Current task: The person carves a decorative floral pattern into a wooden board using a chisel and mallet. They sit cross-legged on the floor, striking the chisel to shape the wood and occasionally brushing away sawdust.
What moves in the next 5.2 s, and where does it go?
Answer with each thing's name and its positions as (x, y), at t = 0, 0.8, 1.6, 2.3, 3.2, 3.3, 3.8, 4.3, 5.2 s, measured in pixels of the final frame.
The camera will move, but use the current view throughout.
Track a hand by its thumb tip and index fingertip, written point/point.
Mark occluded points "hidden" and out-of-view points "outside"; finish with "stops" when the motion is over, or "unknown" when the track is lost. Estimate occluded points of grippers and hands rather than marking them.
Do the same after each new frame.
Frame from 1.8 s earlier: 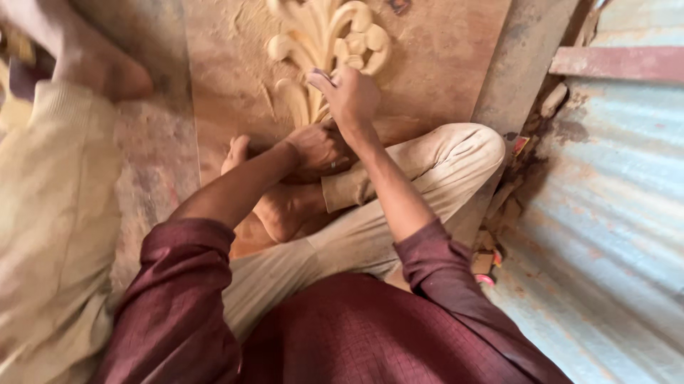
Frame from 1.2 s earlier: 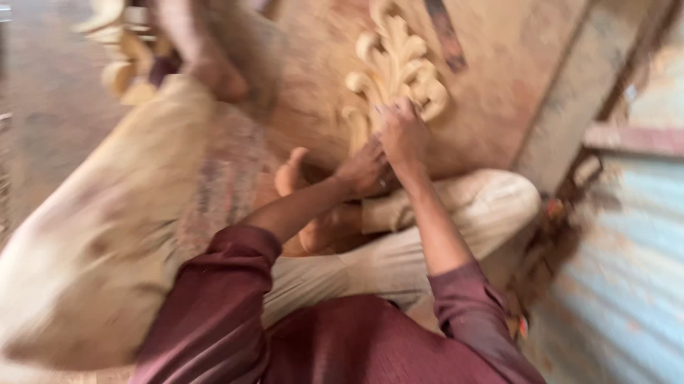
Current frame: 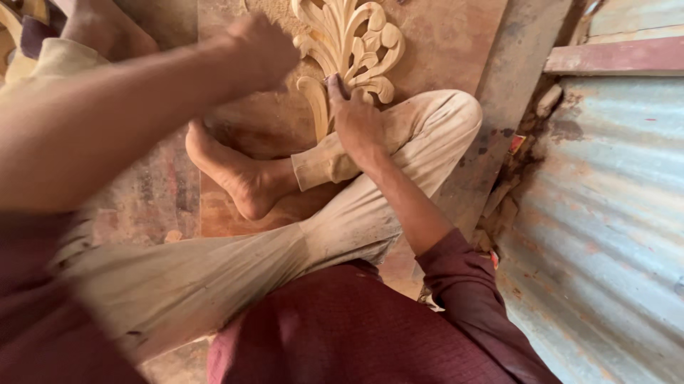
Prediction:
carved floral wooden ornament: (344, 51) (348, 47) (350, 38) (348, 51) (369, 38) (361, 44) (368, 31) (366, 23) (367, 32)
purple sanding stick: (338, 87) (331, 68) (360, 61) (357, 56) (345, 61) (347, 47) (351, 68) (344, 51) (345, 51)
left hand: (278, 94)/(269, 65) (232, 144)/(231, 116) (352, 118)/(345, 85) (333, 88)/(322, 46) (336, 100)/(335, 76) (337, 102)/(335, 78) (342, 105)/(341, 74) (345, 92)/(340, 54) (330, 87)/(328, 57)
right hand: (340, 95)/(333, 70) (346, 88)/(330, 56) (364, 58)/(363, 46) (352, 51)/(357, 44) (352, 51)/(360, 56) (345, 49)/(356, 57) (352, 44)/(362, 52) (333, 31)/(349, 34) (342, 44)/(357, 57)

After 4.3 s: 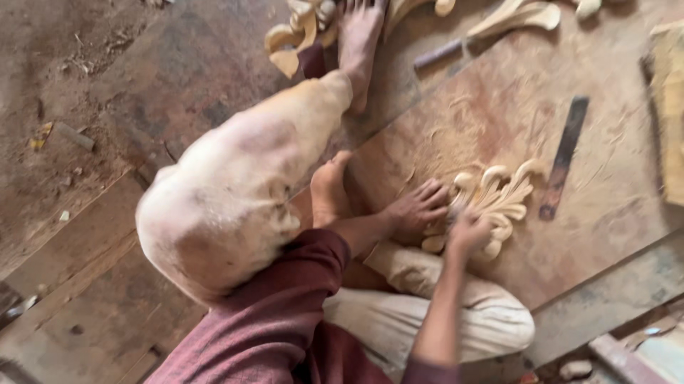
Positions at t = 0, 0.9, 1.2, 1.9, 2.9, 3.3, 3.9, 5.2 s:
carved floral wooden ornament: (486, 205) (482, 210) (472, 212) (479, 211) (477, 210) (479, 208) (476, 211) (472, 210)
purple sanding stick: (456, 208) (458, 209) (462, 202) hidden (446, 225) (453, 209) (449, 220) (453, 211)
left hand: (431, 231)/(451, 207) (425, 219)/(442, 202) (422, 217)/(441, 200) (426, 216)/(443, 193) (421, 218)/(440, 192) (422, 216)/(439, 190) (420, 218)/(438, 193) (417, 215)/(436, 199)
right hand: (461, 191)/(470, 201) (460, 203)/(463, 220) (456, 207)/(460, 220) (457, 209)/(458, 217) (456, 206)/(463, 214) (457, 204)/(459, 214) (454, 205)/(463, 218) (444, 219)/(458, 211)

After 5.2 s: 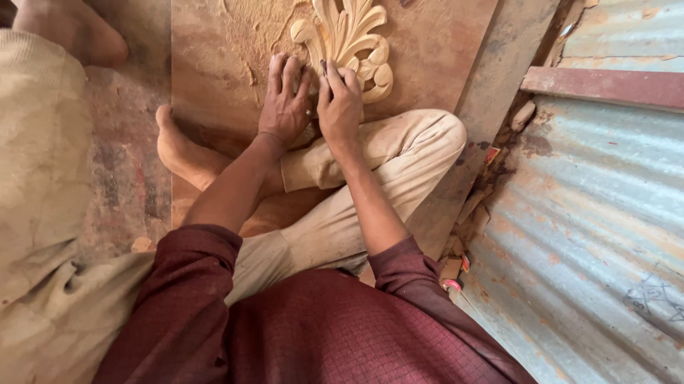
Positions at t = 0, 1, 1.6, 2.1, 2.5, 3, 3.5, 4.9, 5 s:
purple sanding stick: (324, 67) (318, 44) (317, 43) (318, 74) (320, 72) (317, 42) (320, 65) (313, 30) (314, 37)
left hand: (304, 97)/(306, 66) (313, 104)/(313, 72) (317, 117)/(317, 80) (321, 117)/(321, 82) (322, 119)/(321, 81) (320, 113)/(321, 82) (318, 114)/(317, 80) (316, 102)/(312, 66) (320, 108)/(313, 69)
right hand: (322, 82)/(327, 63) (328, 74)/(326, 53) (330, 64)/(326, 41) (329, 56)/(322, 36) (332, 69)/(325, 47) (331, 51)/(322, 28) (332, 68)/(323, 41) (325, 52)/(321, 33) (328, 56)/(322, 37)

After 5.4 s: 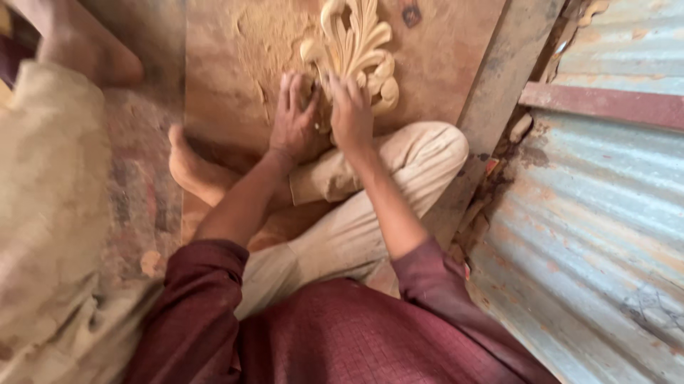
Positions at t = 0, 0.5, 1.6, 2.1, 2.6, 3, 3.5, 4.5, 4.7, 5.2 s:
purple sanding stick: (325, 81) (316, 45) (317, 55) (319, 62) (319, 62) (323, 75) (319, 47) (315, 46) (324, 81) (315, 45)
right hand: (333, 76)/(328, 56) (328, 63)/(322, 42) (328, 74)/(323, 51) (329, 72)/(326, 53) (327, 72)/(323, 51) (328, 77)/(325, 55) (325, 73)/(326, 53) (325, 71)/(322, 50) (328, 86)/(326, 59) (325, 77)/(323, 50)

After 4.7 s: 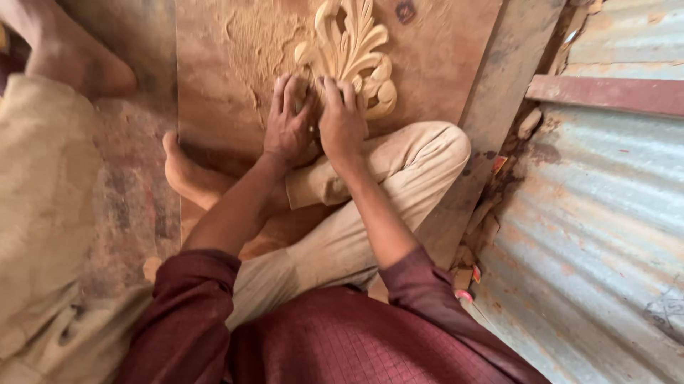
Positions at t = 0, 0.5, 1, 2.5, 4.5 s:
carved floral wooden ornament: (347, 62) (350, 66) (351, 68) (348, 63) (335, 82)
purple sanding stick: (322, 82) (311, 45) (307, 49) (313, 68) hidden
left hand: (310, 118)/(313, 89) (310, 118)/(314, 90) (306, 104)/(292, 73) (303, 92)/(291, 63) (265, 81)/(252, 53)
right hand: (326, 86)/(322, 60) (323, 78)/(318, 51) (323, 72)/(315, 47) (320, 78)/(313, 68) (383, 5)/(389, 4)

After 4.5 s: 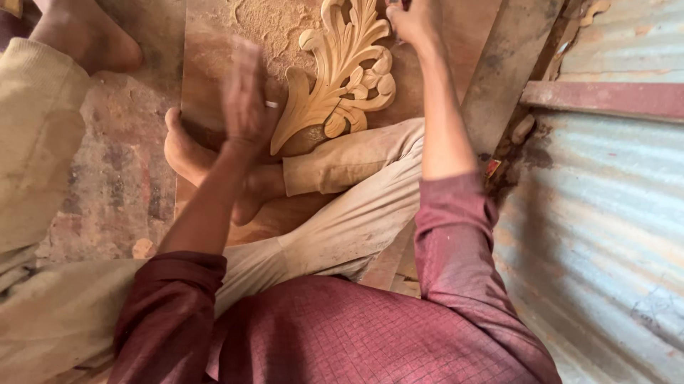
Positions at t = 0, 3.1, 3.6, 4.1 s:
left hand: (268, 71)/(257, 40) (334, 139)/(330, 138) (336, 140)/(327, 139) (347, 119)/(334, 121)

